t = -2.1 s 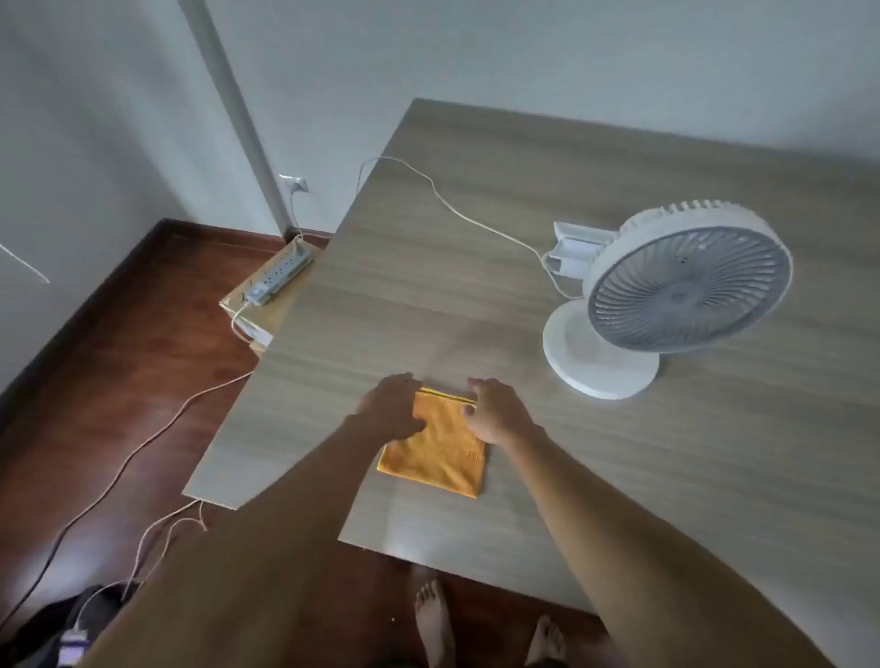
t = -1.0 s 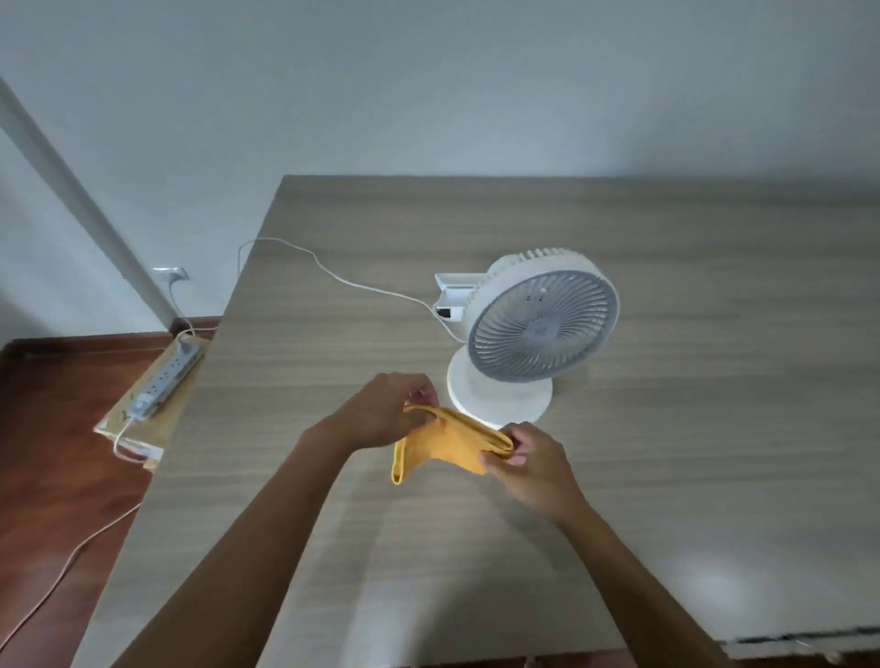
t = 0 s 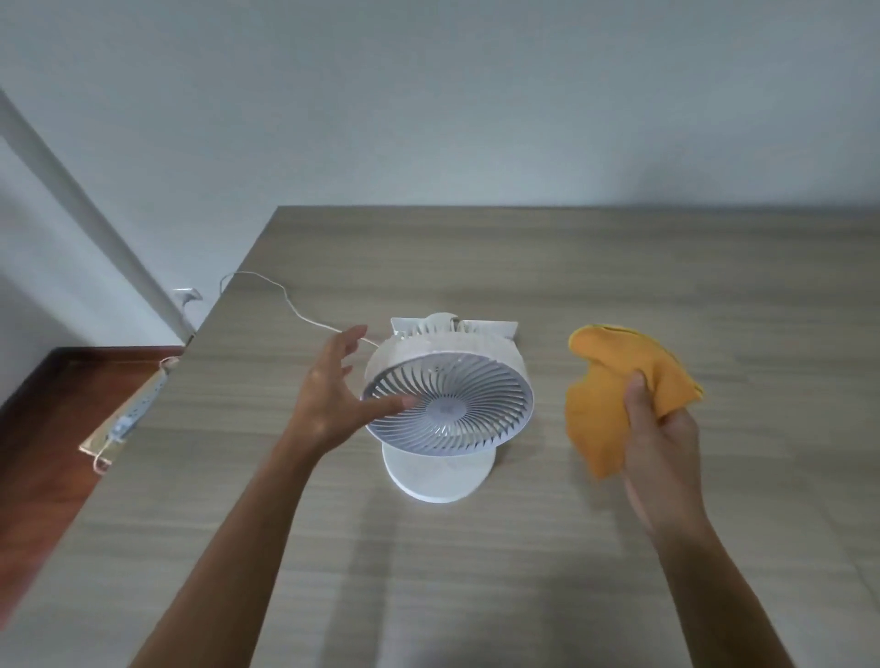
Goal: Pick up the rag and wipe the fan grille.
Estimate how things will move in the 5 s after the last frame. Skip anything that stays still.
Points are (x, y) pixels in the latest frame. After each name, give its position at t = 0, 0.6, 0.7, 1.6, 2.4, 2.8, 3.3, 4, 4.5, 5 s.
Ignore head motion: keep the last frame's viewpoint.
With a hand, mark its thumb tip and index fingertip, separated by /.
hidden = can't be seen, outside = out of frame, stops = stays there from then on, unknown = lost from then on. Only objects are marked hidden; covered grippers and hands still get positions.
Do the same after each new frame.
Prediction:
orange rag: (622, 390) (500, 347) (485, 343) (461, 340) (447, 348) (454, 351) (444, 347) (485, 321) (427, 338) (415, 335)
left hand: (414, 405)/(368, 331) (398, 410)/(388, 362) (398, 410)/(388, 361) (406, 411)/(401, 366) (394, 410)/(390, 362) (400, 410)/(394, 360) (401, 406)/(395, 360) (403, 402)/(398, 359) (405, 404)/(402, 361) (398, 404)/(389, 388)
right hand: (632, 372)/(609, 376) (495, 351)/(498, 335) (478, 349)/(493, 328) (460, 350)/(470, 324) (461, 379)/(468, 318) (441, 383)/(468, 332) (421, 383)/(459, 324) (489, 330)/(499, 321) (444, 348)/(434, 326) (391, 353)/(399, 337)

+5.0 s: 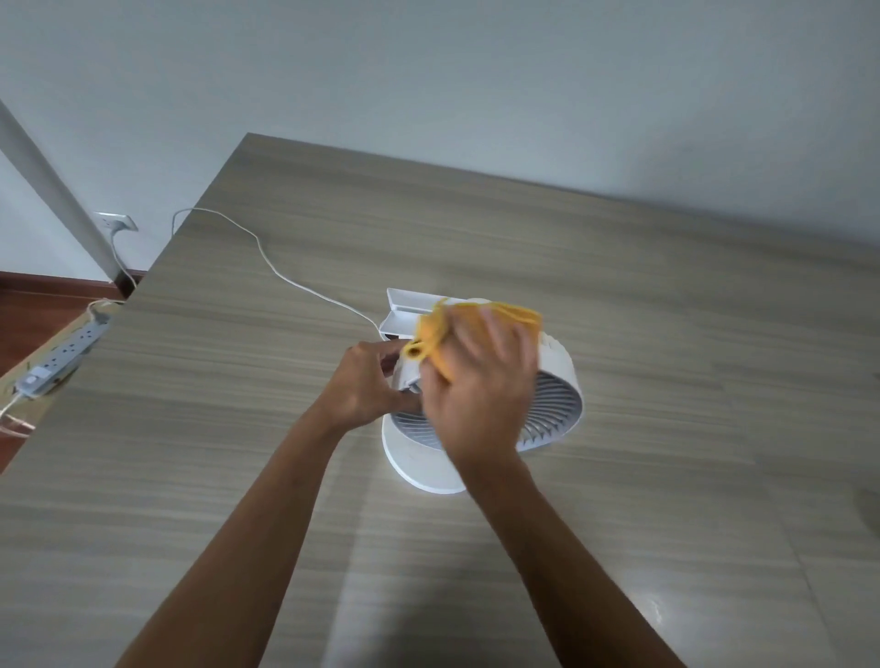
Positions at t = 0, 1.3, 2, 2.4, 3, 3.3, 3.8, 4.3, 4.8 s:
orange rag: (465, 331) (424, 444) (431, 364) (424, 369) (414, 387) (419, 357) (427, 376) (428, 367) (467, 354)
left hand: (427, 403)/(419, 384) (384, 395)/(419, 396) (446, 359)/(422, 308) (418, 354)/(406, 311) (399, 372)/(388, 333) (469, 352)/(454, 302) (420, 360)/(404, 316) (424, 346)/(410, 313) (497, 365)/(472, 304)
right hand: (432, 348)/(440, 328) (519, 341)/(514, 317) (519, 338)/(511, 313) (523, 336)/(513, 311) (514, 341)/(511, 316) (520, 343)/(515, 316) (522, 340)/(516, 315) (520, 329)/(511, 306) (526, 341)/(514, 313)

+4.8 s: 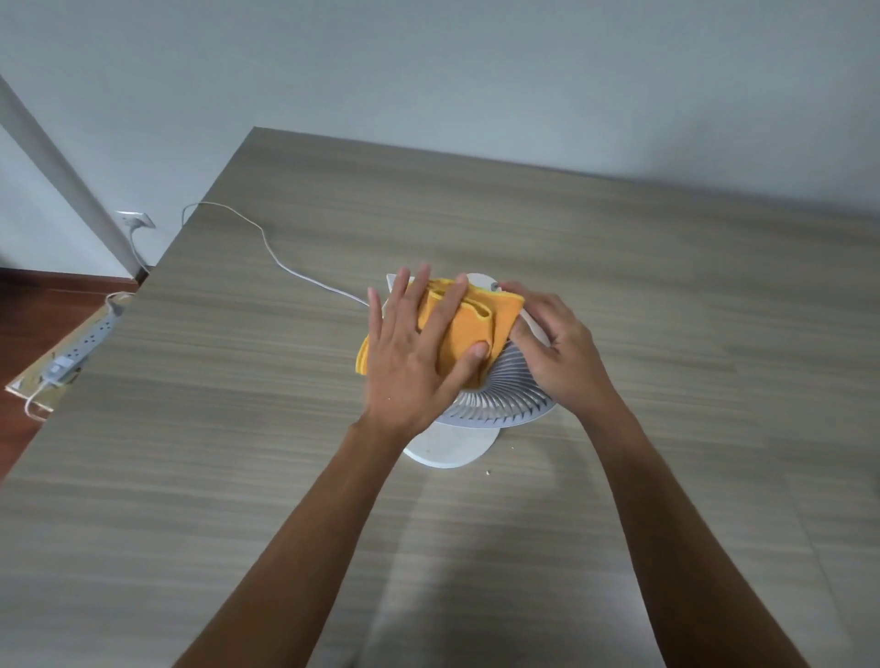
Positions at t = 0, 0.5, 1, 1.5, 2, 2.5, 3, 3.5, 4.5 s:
orange rag: (451, 328) (443, 326) (451, 322) (450, 321) (458, 320) (452, 317) (481, 324) (489, 330) (456, 363)
left hand: (480, 339)/(456, 278) (436, 316)/(450, 282) (471, 318)/(453, 285) (477, 317)/(454, 286) (514, 322)/(449, 295) (530, 331)/(447, 294) (512, 302)/(496, 257) (533, 358)/(507, 294) (443, 328)/(451, 307)
right hand: (512, 315)/(501, 288) (502, 303)/(494, 278) (506, 302)/(501, 277) (509, 300)/(501, 276) (527, 292)/(502, 273) (523, 294)/(499, 275) (527, 295)/(505, 285) (546, 358)/(538, 316) (570, 360)/(574, 343)

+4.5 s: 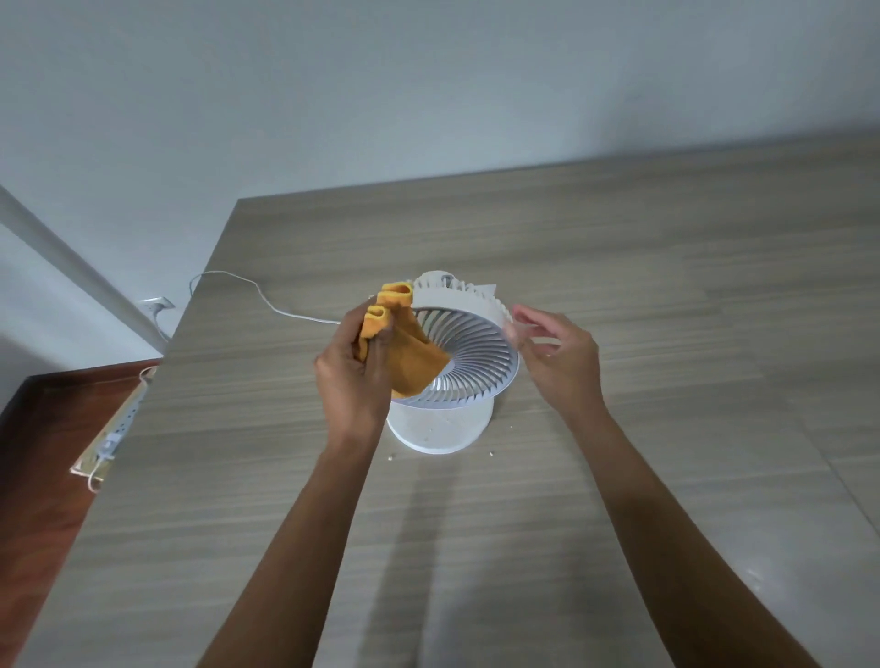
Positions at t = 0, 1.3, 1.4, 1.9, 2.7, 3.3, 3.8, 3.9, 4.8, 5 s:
orange rag: (400, 344) (392, 467) (411, 421) (418, 279) (393, 338) (447, 284) (413, 359) (421, 355) (407, 340) (455, 331)
left hand: (382, 317)/(386, 299) (380, 414)/(382, 409) (368, 383)/(367, 367) (388, 364)/(374, 317) (387, 362)/(378, 317) (391, 369)/(380, 319) (388, 374)/(383, 322) (389, 373)/(385, 322) (397, 369)/(397, 323) (402, 369)/(396, 322)
right hand: (511, 325)/(515, 310) (390, 449)/(404, 443) (420, 410)/(436, 407) (415, 286)/(428, 278) (385, 308)/(371, 302) (478, 202)/(461, 211) (417, 361)/(400, 287) (438, 334)/(404, 277) (424, 308)/(408, 287) (487, 311)/(469, 289)

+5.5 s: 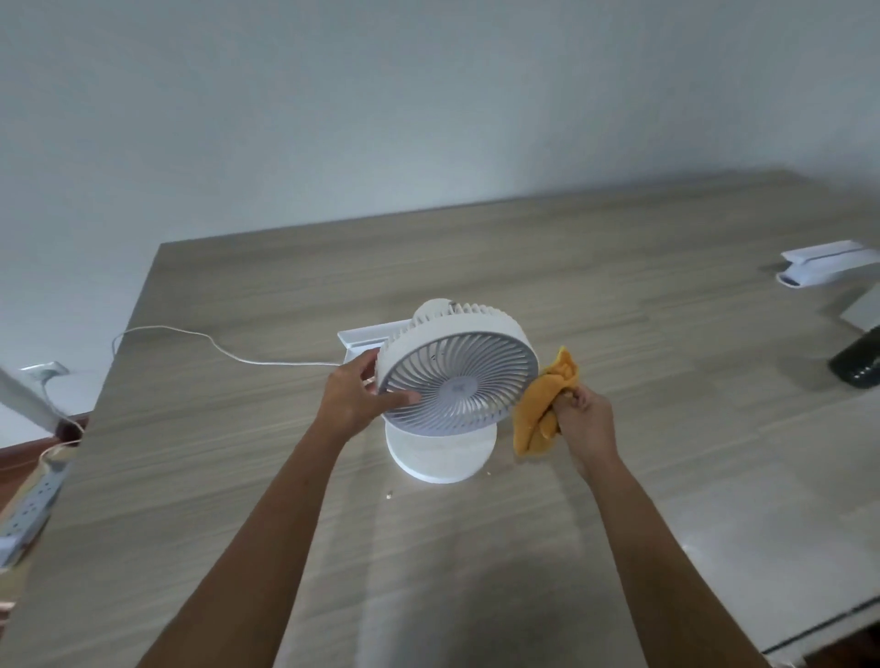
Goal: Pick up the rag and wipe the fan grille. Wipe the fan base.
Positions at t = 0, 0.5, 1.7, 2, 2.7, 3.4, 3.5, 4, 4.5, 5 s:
orange rag: (542, 404) (565, 487) (484, 466) (483, 480) (485, 465) (487, 489) (484, 484) (452, 454) (460, 471) (455, 480)
left hand: (421, 403)/(390, 352) (451, 539)/(388, 491) (439, 480)/(393, 430) (435, 480)/(387, 429) (435, 482)/(396, 438) (438, 469)/(430, 458) (424, 455)/(418, 452) (417, 419)/(374, 402) (457, 458)/(411, 413) (441, 465)/(434, 428)
right hand: (557, 401)/(555, 408) (590, 453)/(562, 460) (475, 434)/(465, 423) (465, 454)/(455, 447) (462, 432)/(461, 437) (475, 474)/(472, 453) (479, 467)/(480, 466) (474, 420)/(474, 411) (487, 468)/(476, 408) (485, 476)/(472, 407)

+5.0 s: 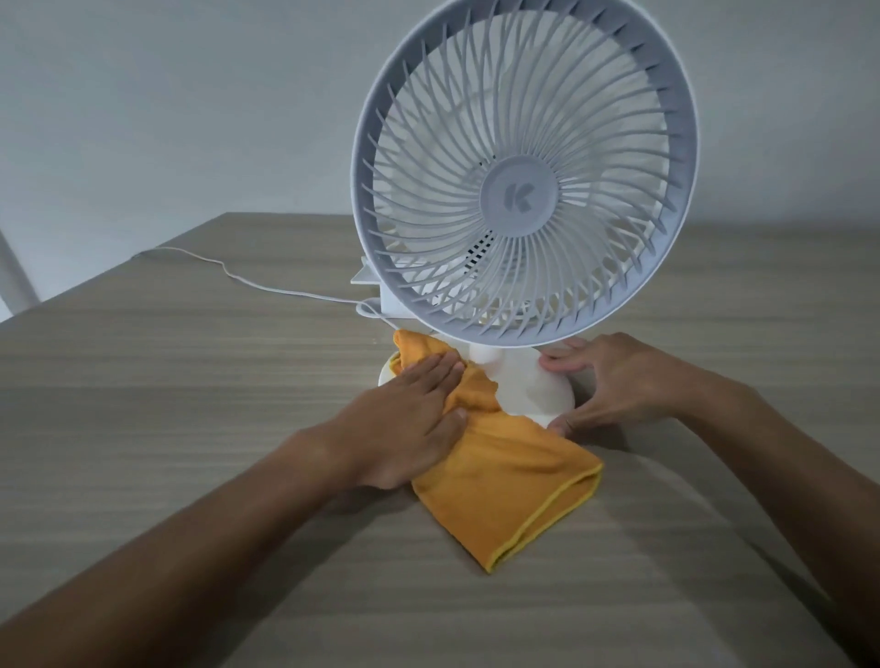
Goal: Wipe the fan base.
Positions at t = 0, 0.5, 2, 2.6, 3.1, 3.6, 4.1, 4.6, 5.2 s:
orange rag: (488, 452) (440, 442) (580, 475) (568, 532) (509, 569) (605, 531) outside outside (590, 529)
left hand: (467, 409)/(465, 357) (436, 391)/(430, 345) (414, 384)/(418, 348) (415, 386)/(412, 350) (414, 385)/(415, 350) (413, 386)/(413, 352) (413, 384)/(413, 352) (403, 399)/(408, 363) (415, 382)/(415, 350)
right hand: (547, 440)/(534, 354) (545, 448)/(535, 359) (523, 373)/(504, 360) (502, 420)/(499, 383) (467, 458)/(464, 404) (566, 415)/(577, 385) (497, 539)/(526, 455) (405, 559)/(408, 483) (568, 439)/(542, 385)

